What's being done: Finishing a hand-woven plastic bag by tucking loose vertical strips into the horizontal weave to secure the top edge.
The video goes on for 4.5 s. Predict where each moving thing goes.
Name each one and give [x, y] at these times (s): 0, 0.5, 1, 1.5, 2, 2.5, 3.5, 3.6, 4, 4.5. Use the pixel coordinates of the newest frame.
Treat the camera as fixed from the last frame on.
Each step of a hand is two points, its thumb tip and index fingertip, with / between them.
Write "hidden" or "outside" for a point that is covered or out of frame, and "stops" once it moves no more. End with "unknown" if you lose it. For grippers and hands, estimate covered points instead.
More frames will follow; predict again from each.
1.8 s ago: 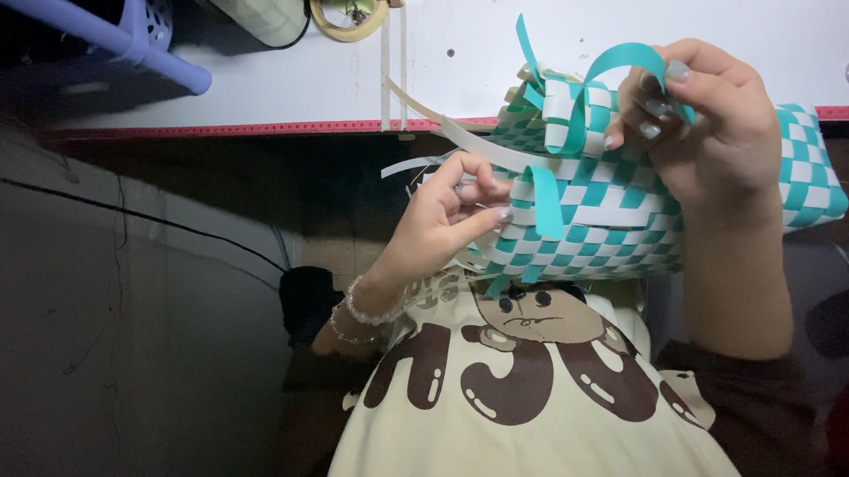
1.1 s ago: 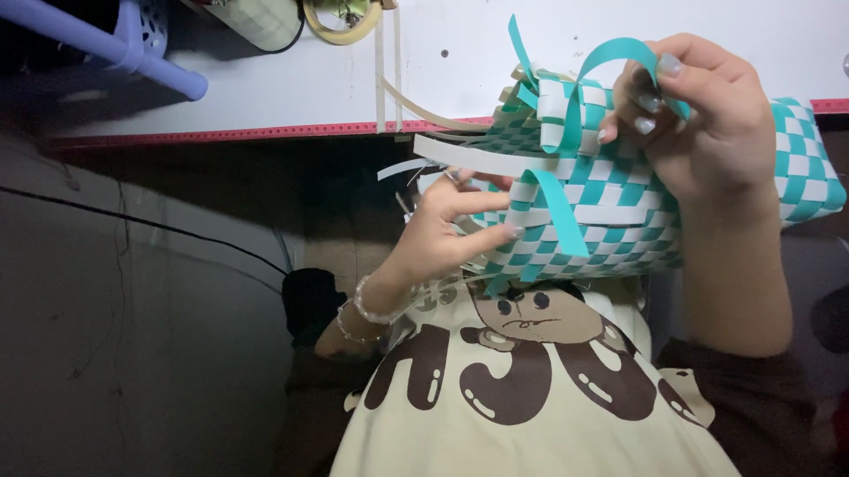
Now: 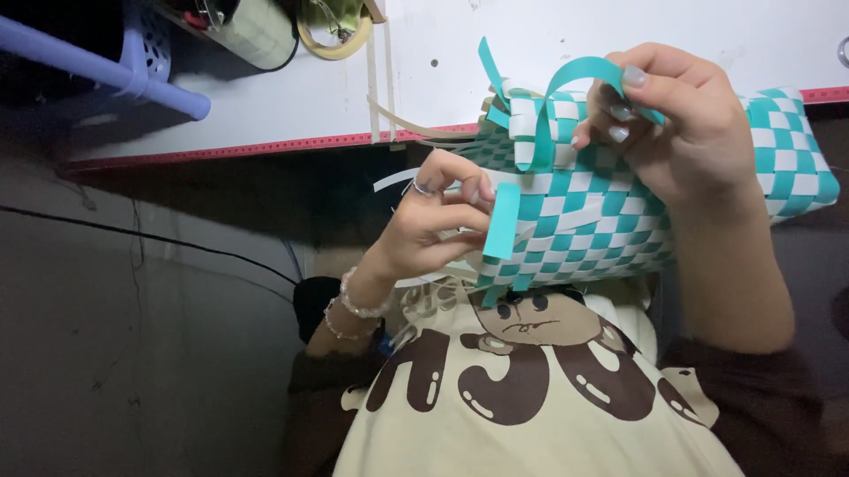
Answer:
teal and white woven plastic bag: [642, 191] [638, 191] [637, 185] [627, 179] stops
left hand: [496, 236]/[489, 238] [517, 262]/[495, 235] [473, 228]/[477, 213] [485, 226]/[496, 201] [502, 257]/[501, 211] [488, 241]/[495, 202] [496, 245]/[500, 202] [495, 243]/[502, 212] [492, 238]/[503, 202] [493, 243]/[505, 212]
right hand: [625, 80]/[605, 92] [622, 89]/[603, 101] [573, 179]/[576, 188] [572, 190]/[564, 179] [558, 184]/[547, 184] [545, 202]/[556, 205] [539, 188]/[520, 179] [539, 198]/[518, 192] [529, 203]/[520, 204] [535, 194]/[523, 192]

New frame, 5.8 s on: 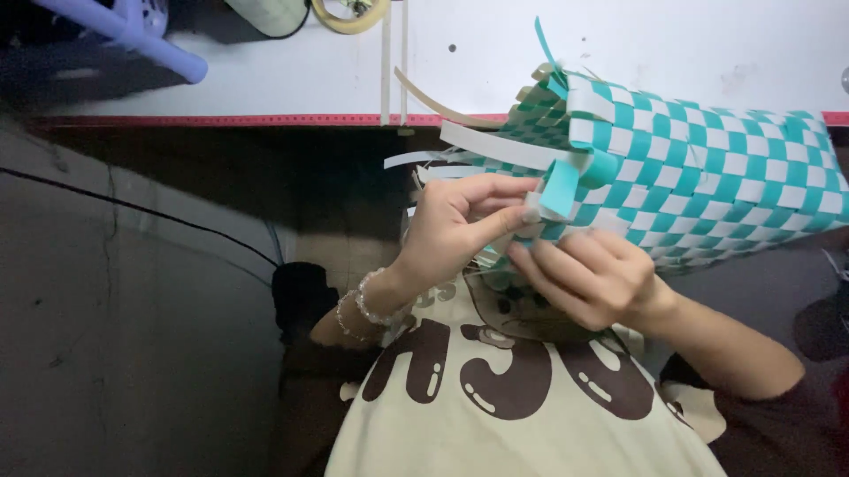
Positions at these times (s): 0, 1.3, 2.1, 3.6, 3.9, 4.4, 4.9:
teal and white woven plastic bag: [666, 172] [706, 179] [695, 188] [707, 200] [711, 195] [691, 187] [706, 208]
left hand: [530, 208]/[543, 179] [517, 203]/[531, 144] [531, 159]/[519, 103] [559, 187]/[558, 203] [556, 143]/[560, 139] [538, 254]/[483, 266] [565, 248]/[535, 261]
right hand: [522, 255]/[520, 252] [512, 347]/[512, 346] [507, 359]/[513, 362] [497, 367]/[505, 359] [510, 387]/[505, 380] [520, 408]/[503, 405] [486, 397]/[477, 399]

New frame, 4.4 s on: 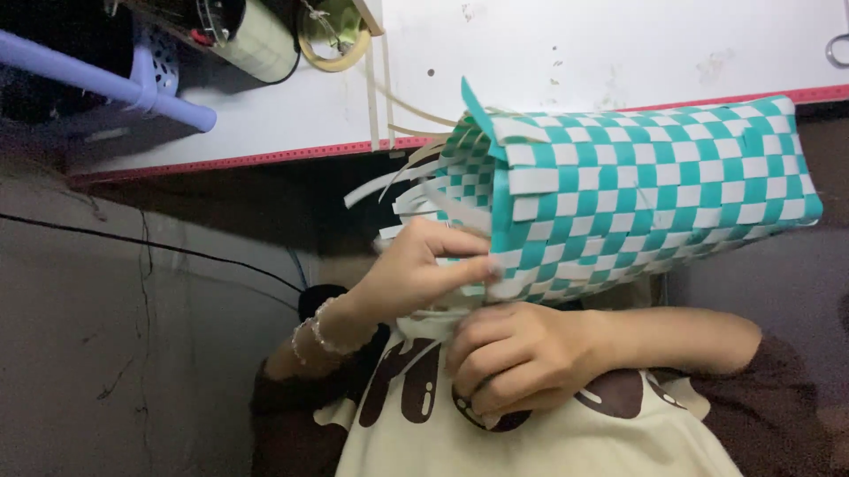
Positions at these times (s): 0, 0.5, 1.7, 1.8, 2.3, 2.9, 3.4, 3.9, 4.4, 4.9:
teal and white woven plastic bag: [630, 193] [650, 211] [643, 174] [645, 174] [637, 168] [640, 201] [659, 192] [656, 195] [658, 193] [654, 200]
left hand: [504, 266]/[456, 281] [529, 259]/[507, 273] [524, 151]/[525, 173] [530, 152]/[535, 169] [538, 143]/[569, 143] [541, 156]/[563, 203] [523, 275]/[528, 262] [530, 285]/[512, 282] [525, 295]/[524, 281] [534, 300]/[512, 293]
right hand: [488, 411]/[479, 411] [462, 404]/[459, 407] [528, 341]/[521, 318] [534, 320]/[532, 301] [516, 358]/[538, 321] [563, 339]/[569, 330] [564, 232]/[570, 219] [545, 241]/[572, 253] [548, 274]/[578, 276] [544, 241]/[560, 255]

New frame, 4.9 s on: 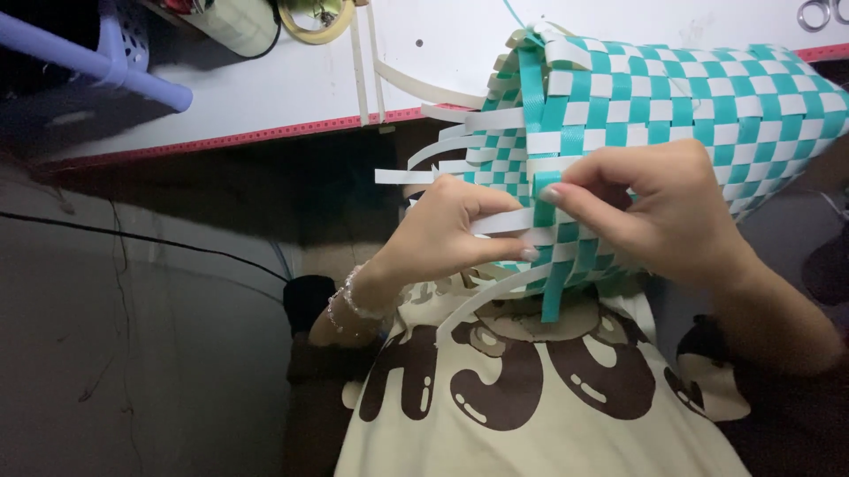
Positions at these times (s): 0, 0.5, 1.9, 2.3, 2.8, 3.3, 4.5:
teal and white woven plastic bag: [657, 146] [657, 143] [660, 143] [660, 147] [661, 148] [661, 150] [675, 139]
left hand: [539, 253]/[517, 250] [531, 260]/[529, 249] [521, 282]/[531, 222] [523, 261]/[515, 238] [522, 265]/[513, 243] [517, 266]/[516, 235] [540, 318]/[535, 309]
right hand: [549, 195]/[563, 208] [564, 245]/[574, 237] [535, 309]/[534, 305] [566, 316]/[568, 312] [569, 313]/[536, 285] [558, 290]/[556, 288] [572, 256]/[560, 249]

